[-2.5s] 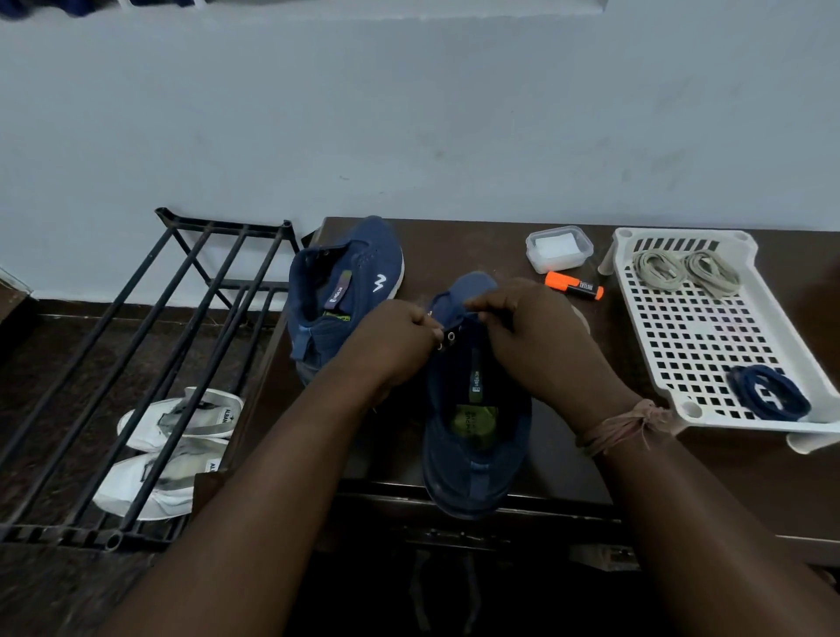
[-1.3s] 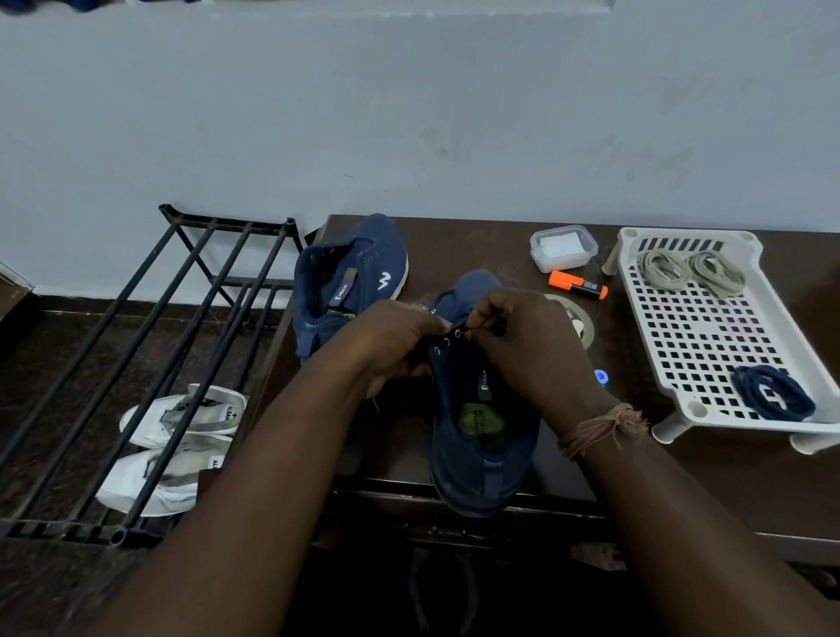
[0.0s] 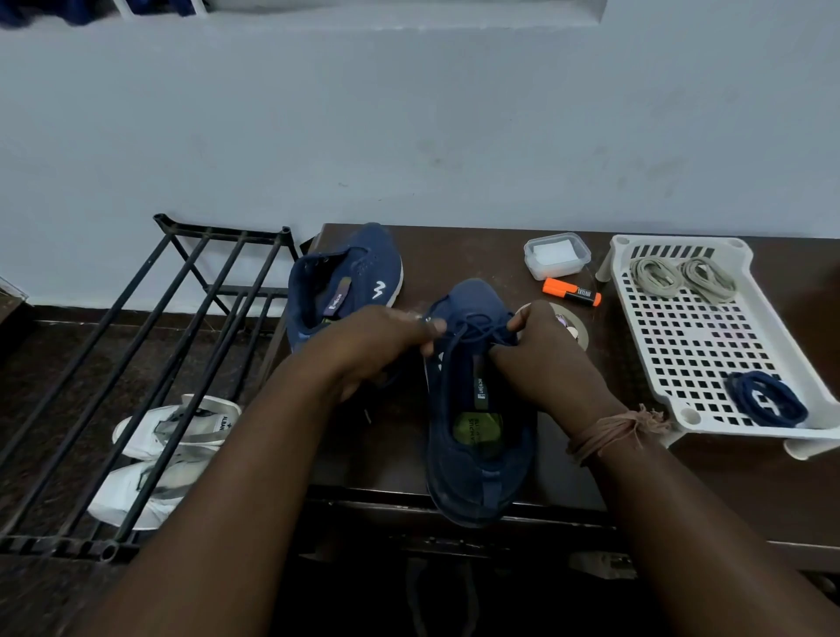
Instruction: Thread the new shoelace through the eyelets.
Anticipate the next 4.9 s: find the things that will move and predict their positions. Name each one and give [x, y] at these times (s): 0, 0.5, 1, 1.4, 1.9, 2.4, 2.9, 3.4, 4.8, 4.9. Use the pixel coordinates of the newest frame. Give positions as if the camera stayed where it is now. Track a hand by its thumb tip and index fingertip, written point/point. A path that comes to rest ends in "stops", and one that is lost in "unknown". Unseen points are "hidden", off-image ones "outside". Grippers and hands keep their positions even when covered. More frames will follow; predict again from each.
navy blue shoelace: [469, 330] [470, 331] [456, 336] [434, 302] [451, 271] [460, 305] [483, 323] [508, 344] [484, 336] [502, 332]
left hand: [444, 323]/[429, 358] [456, 316]/[431, 359] [440, 297]/[431, 311] [427, 277]/[427, 293] [407, 251]/[408, 248] [410, 272]/[417, 283] [481, 308]/[486, 309] [498, 330]/[489, 336] [448, 335]/[434, 348] [448, 342]/[437, 349]
right hand: [497, 347]/[513, 327] [509, 344]/[517, 325] [517, 349]/[520, 326] [487, 325]/[494, 307] [495, 279]/[482, 301] [528, 301]/[501, 298] [483, 311]/[488, 315] [517, 345]/[521, 350] [527, 316]/[530, 345] [557, 289]/[553, 300]

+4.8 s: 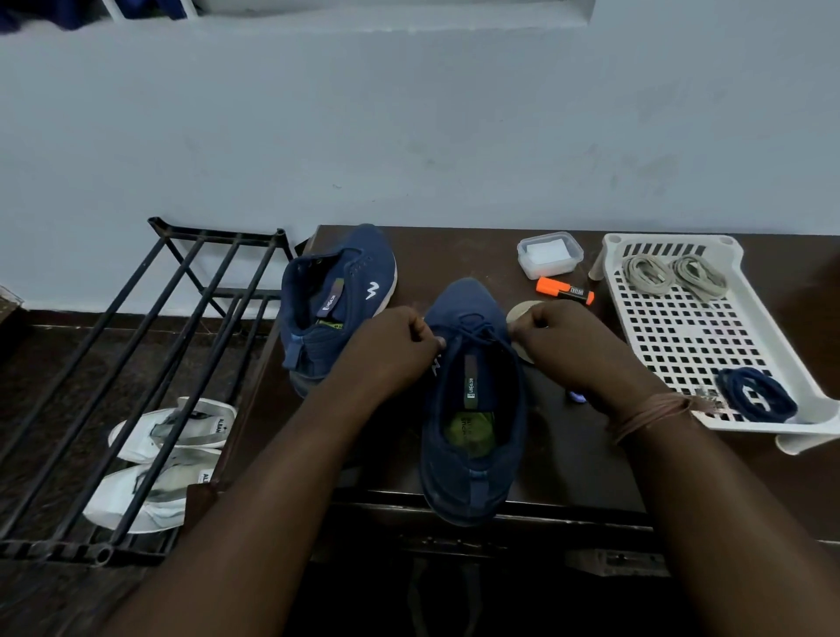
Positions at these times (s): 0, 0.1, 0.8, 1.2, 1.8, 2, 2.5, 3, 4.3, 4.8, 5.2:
navy blue sneaker: [472, 401] [472, 399] [473, 400] [473, 401] [472, 392] [472, 392] [467, 395] [455, 397] stops
navy blue shoelace: [476, 335] [495, 331] [480, 333] [476, 333] [478, 330] [478, 331] [462, 330] [461, 333] [473, 338] [482, 341] [480, 341]
left hand: [441, 335]/[427, 348] [441, 341]/[430, 349] [426, 329]/[424, 341] [444, 329]/[428, 349] [392, 317]/[381, 333] [435, 308]/[415, 303] [455, 374]/[462, 379] [442, 333]/[463, 342] [451, 350]/[469, 358] [467, 352]/[476, 361] [472, 353]/[479, 363]
right hand: [519, 315]/[522, 344] [549, 288]/[544, 299] [552, 312]/[574, 332] [522, 326]/[536, 357] [546, 330]/[557, 349] [517, 310]/[533, 309] [469, 379]/[473, 346] [467, 361]/[473, 367] [496, 338]/[498, 350] [504, 347]/[505, 364] [496, 344]/[486, 352]

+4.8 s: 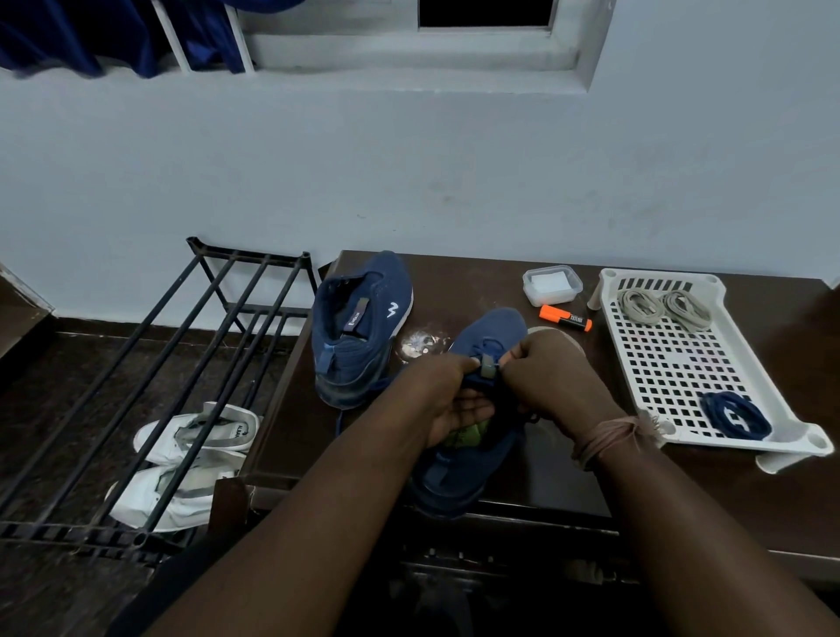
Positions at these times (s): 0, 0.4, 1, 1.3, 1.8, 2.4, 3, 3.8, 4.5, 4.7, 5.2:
navy blue shoelace: [491, 357] [489, 356] [472, 363] [463, 362] [455, 355] [434, 359] [439, 358] [449, 351] [461, 347] [462, 348] [455, 355]
left hand: [477, 366]/[485, 374] [482, 366]/[488, 375] [468, 385]/[493, 377] [461, 356]/[441, 393] [438, 366]/[441, 368] [418, 363]/[425, 360] [422, 364]/[426, 378] [449, 359]/[457, 359] [416, 320]/[419, 330] [444, 326]/[436, 361] [445, 333]/[434, 365]
right hand: [510, 362]/[510, 378] [503, 360]/[494, 367] [483, 360]/[479, 365] [486, 362]/[480, 375] [478, 348]/[464, 358] [457, 357]/[446, 365] [459, 355]/[454, 369] [474, 350]/[464, 353] [505, 355]/[501, 342] [511, 356]/[508, 345] [514, 354]/[514, 343]

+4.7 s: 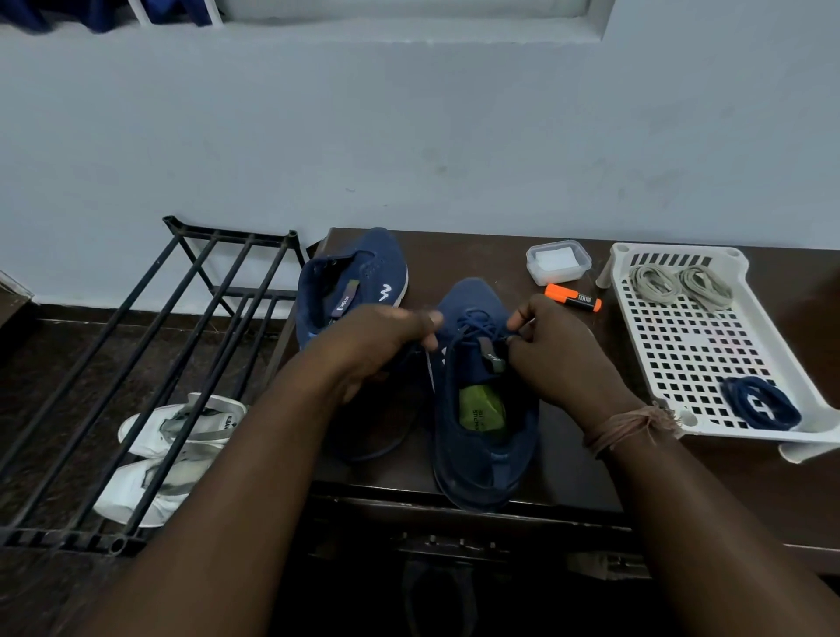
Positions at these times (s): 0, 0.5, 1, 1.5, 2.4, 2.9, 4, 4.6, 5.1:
navy blue shoelace: [462, 335] [454, 343] [467, 334] [439, 273] [438, 259] [464, 306] [481, 328] [486, 334] [487, 334]
left hand: [441, 311]/[433, 349] [442, 319]/[431, 354] [437, 343]/[421, 365] [422, 243]/[444, 231] [385, 234]/[380, 222] [438, 266]/[429, 293] [468, 332]/[463, 342] [476, 337]/[467, 336] [473, 346]/[482, 351]
right hand: [515, 342]/[512, 330] [518, 339]/[519, 328] [520, 340]/[518, 330] [452, 299]/[447, 308] [492, 271]/[479, 299] [508, 308]/[482, 287] [490, 351]/[499, 370] [493, 355]/[514, 377] [493, 354]/[511, 376]

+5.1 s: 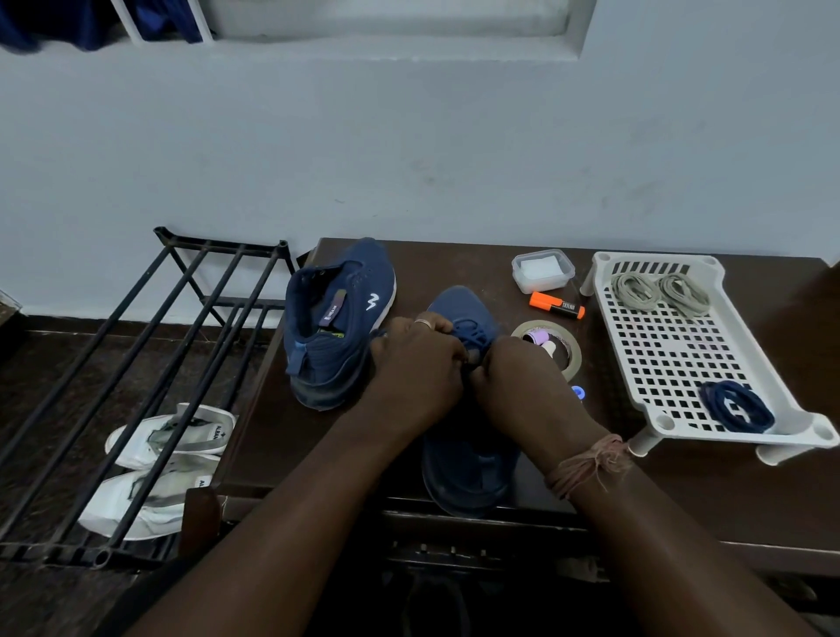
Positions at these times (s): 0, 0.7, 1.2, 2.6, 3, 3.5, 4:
navy blue shoelace: [470, 341] [466, 339] [468, 338] [486, 336] [494, 329] [477, 324] [470, 319]
left hand: [458, 353]/[466, 358] [438, 355]/[455, 364] [444, 351]/[448, 367] [436, 332]/[440, 329] [434, 335]/[444, 316] [405, 290]/[416, 302] [445, 331]/[449, 254]
right hand: [476, 361]/[492, 382] [477, 364]/[476, 381] [487, 353]/[482, 370] [527, 316]/[566, 346] [547, 271]/[553, 306] [532, 264]/[506, 253] [503, 308]/[493, 302]

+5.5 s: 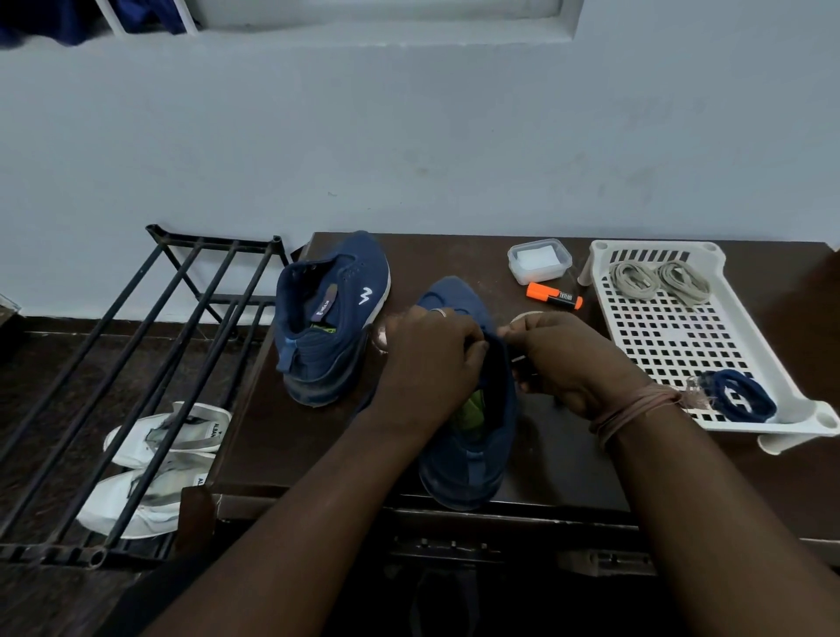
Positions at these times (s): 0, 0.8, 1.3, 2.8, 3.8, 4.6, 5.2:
navy blue shoelace: [496, 339] [498, 332] [463, 329] [476, 327] [457, 319] [458, 316] [441, 332]
left hand: [484, 340]/[477, 343] [419, 338]/[420, 357] [429, 330]/[409, 353] [400, 288]/[430, 260] [463, 340]/[466, 341] [442, 312]/[448, 317] [425, 346]/[425, 354]
right hand: [499, 335]/[496, 350] [592, 241]/[586, 266] [498, 321]/[542, 351] [536, 254]/[501, 246] [484, 331]/[482, 339] [483, 320]/[468, 312] [460, 327]/[459, 342]

